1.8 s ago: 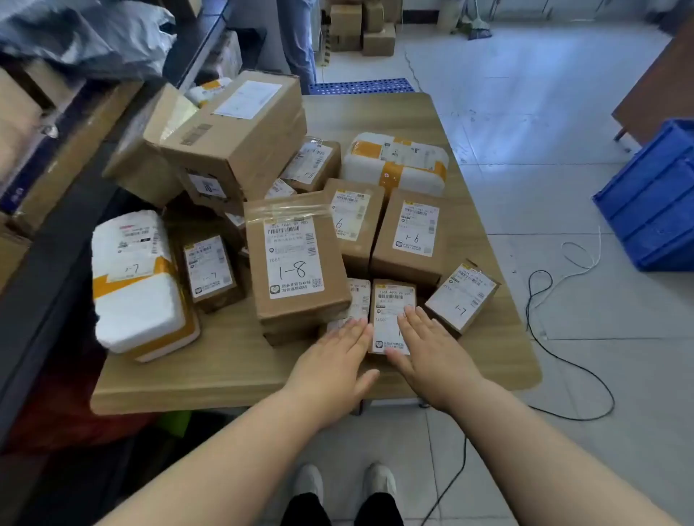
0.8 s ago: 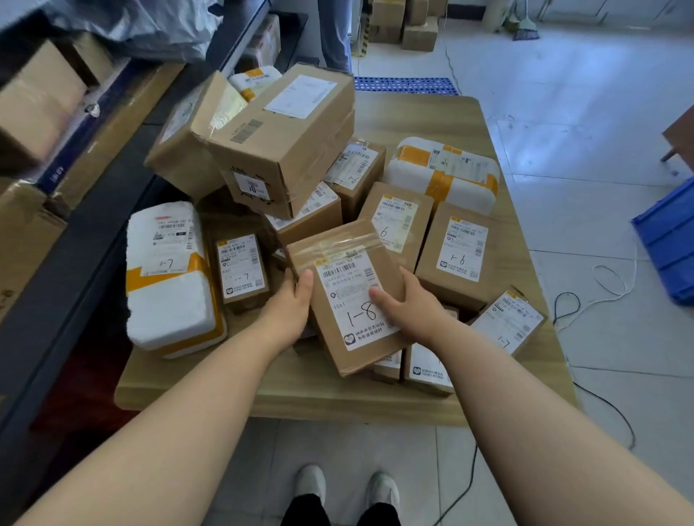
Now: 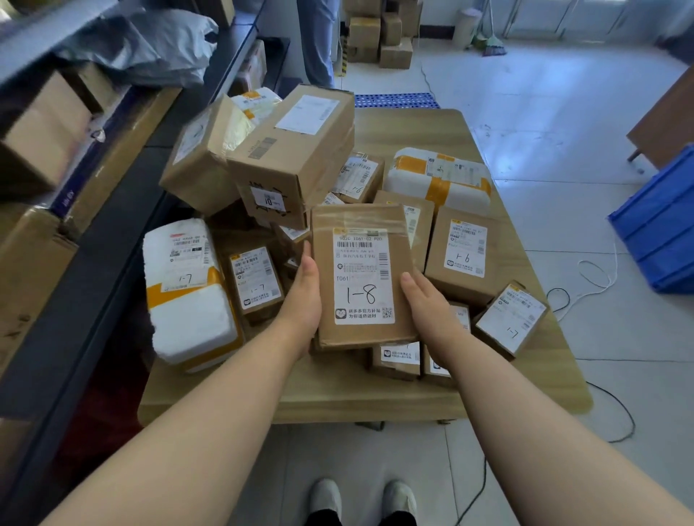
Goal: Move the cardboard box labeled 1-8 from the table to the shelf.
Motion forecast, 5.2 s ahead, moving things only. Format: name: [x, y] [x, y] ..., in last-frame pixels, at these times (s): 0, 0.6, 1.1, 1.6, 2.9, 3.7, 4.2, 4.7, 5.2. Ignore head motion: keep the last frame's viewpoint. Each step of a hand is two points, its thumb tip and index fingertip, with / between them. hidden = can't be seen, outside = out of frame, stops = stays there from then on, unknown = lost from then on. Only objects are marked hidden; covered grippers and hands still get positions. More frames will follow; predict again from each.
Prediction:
cardboard box labeled 1-8: [363, 275] [303, 261] [47, 497] hidden hidden hidden hidden hidden hidden
left hand: [311, 248]/[315, 237] [247, 238]/[220, 217] outside unknown
right hand: [403, 275]/[393, 264] [344, 240]/[333, 219] [96, 425]/[77, 379] unknown

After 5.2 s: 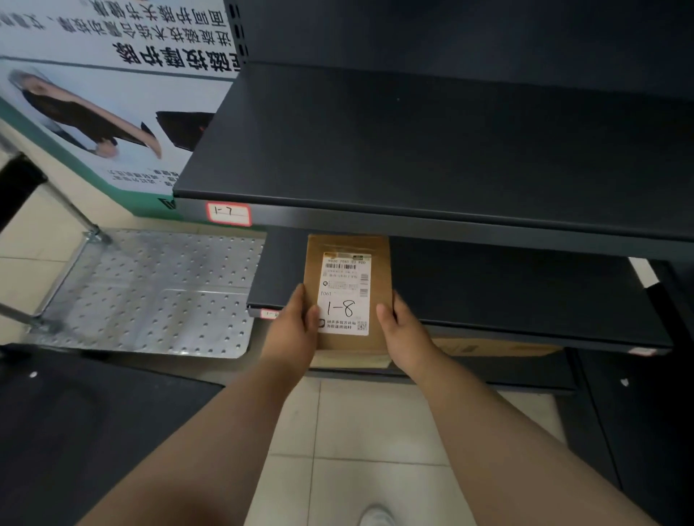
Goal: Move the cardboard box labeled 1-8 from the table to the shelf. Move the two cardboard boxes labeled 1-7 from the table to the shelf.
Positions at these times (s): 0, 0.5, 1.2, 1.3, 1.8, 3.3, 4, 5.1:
cardboard box labeled 1-8: [348, 298] [338, 280] [336, 270] [337, 268] [332, 275] hidden hidden hidden
left hand: [315, 302]/[299, 279] [320, 288]/[305, 262] [316, 295]/[316, 264] [315, 296]/[316, 263] [329, 331]/[330, 289] unknown
right hand: [378, 300]/[376, 284] [362, 282]/[374, 267] [359, 308]/[355, 272] [367, 310]/[356, 270] [366, 330]/[368, 289] unknown

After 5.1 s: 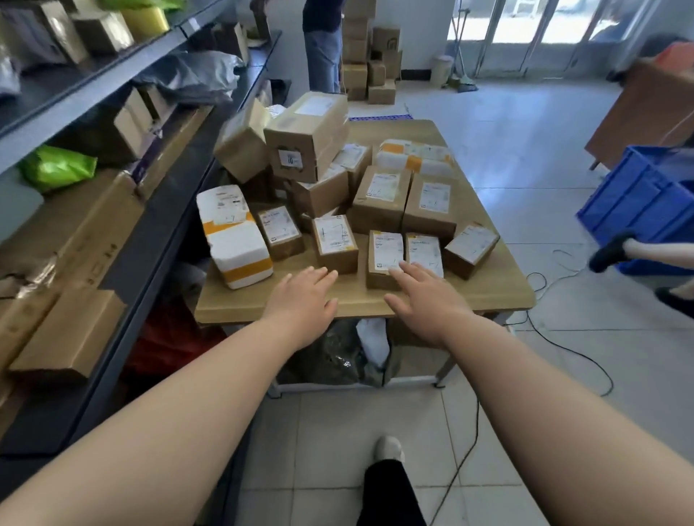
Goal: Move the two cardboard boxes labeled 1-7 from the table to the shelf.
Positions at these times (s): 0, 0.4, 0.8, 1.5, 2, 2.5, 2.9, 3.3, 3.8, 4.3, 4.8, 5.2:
small cardboard box labeled 1-7: [386, 258] [386, 258] [386, 258] [386, 258] [385, 262] [385, 259] [381, 260] [382, 256] [358, 205] [235, 237] [32, 417] outside
small cardboard box labeled 1-7: [424, 258] [424, 258] [424, 258] [424, 258] [420, 264] [420, 261] [422, 258] [420, 256] [404, 203] [293, 220] [116, 341] outside
left hand: [338, 292]/[336, 261] [334, 244]/[325, 225] [346, 247]/[344, 223] [394, 271]/[392, 248] [403, 280]/[380, 248] [398, 279]/[377, 249] [403, 279]/[392, 252] [404, 271]/[382, 245] [390, 226]/[345, 196] [283, 261]/[203, 234] [130, 405]/outside outside
right hand: [384, 292]/[389, 260] [375, 240]/[375, 218] [385, 253]/[393, 235] [410, 274]/[429, 249] [405, 281]/[427, 251] [410, 279]/[430, 248] [405, 272]/[419, 248] [404, 269]/[419, 246] [389, 226]/[423, 187] [281, 263]/[313, 199] [136, 405]/[133, 311] outside

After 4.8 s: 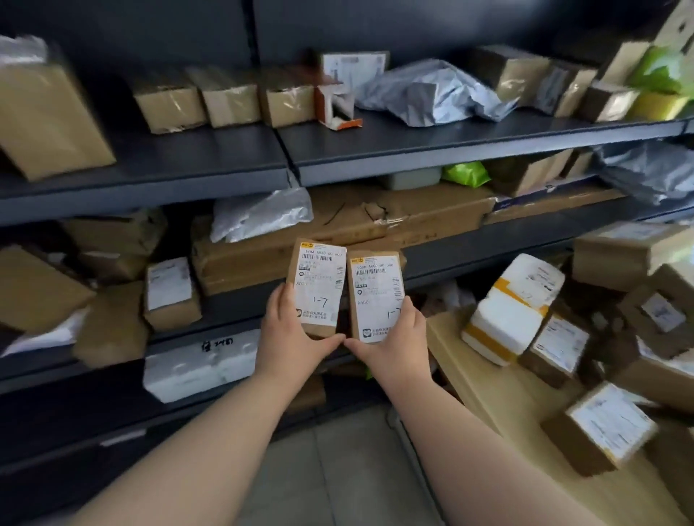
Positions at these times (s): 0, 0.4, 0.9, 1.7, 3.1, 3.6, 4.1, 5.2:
small cardboard box labeled 1-7: [318, 286] [163, 346] outside hidden hidden hidden hidden hidden
small cardboard box labeled 1-7: [376, 295] [235, 325] outside hidden hidden hidden hidden hidden
left hand: [343, 335]/[292, 276] [221, 384]/[122, 355] outside unknown
right hand: [345, 339]/[402, 291] [220, 387]/[265, 304] outside unknown

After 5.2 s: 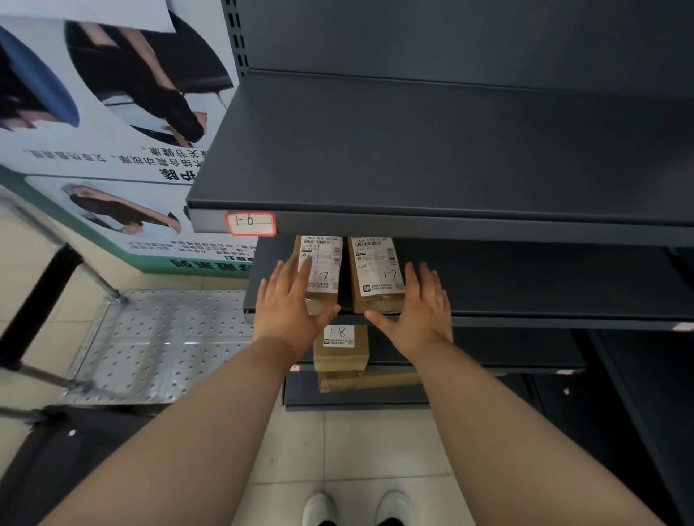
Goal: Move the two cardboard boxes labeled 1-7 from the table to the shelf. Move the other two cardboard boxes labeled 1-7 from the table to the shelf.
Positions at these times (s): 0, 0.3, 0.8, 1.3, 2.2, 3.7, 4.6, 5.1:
left hand: [336, 299]/[303, 248] [361, 309]/[355, 264] [626, 384]/[636, 334] outside unknown
right hand: [366, 308]/[413, 256] [383, 318]/[398, 267] [646, 410]/[658, 360] outside unknown

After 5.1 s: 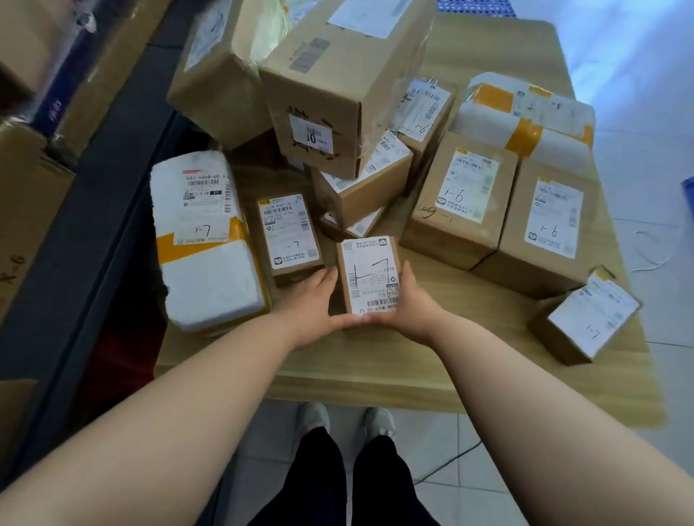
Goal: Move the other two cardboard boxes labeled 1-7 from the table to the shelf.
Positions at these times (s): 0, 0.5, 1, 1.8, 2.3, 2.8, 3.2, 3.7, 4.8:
small cardboard box with large handwritten 1-7: [369, 278] [366, 271] [376, 272] [394, 288] [396, 287] [393, 286] [398, 282] [364, 247] outside
small cardboard box labeled 1-7: [290, 235] [290, 235] [283, 234] [320, 301] [322, 302] [328, 293] [322, 277] [275, 255] outside
left hand: [365, 316]/[332, 260] [373, 326]/[335, 238] [318, 296]/[331, 234] [327, 326]/[325, 291] [355, 357]/[337, 284] [361, 338]/[339, 284] [346, 326]/[321, 271] [308, 316]/[227, 246] unknown
right hand: [362, 322]/[410, 259] [360, 298]/[392, 253] [369, 303]/[407, 252] [391, 316]/[433, 275] [359, 329]/[415, 262] [367, 328]/[409, 268] [372, 331]/[414, 271] [350, 313]/[426, 232] outside

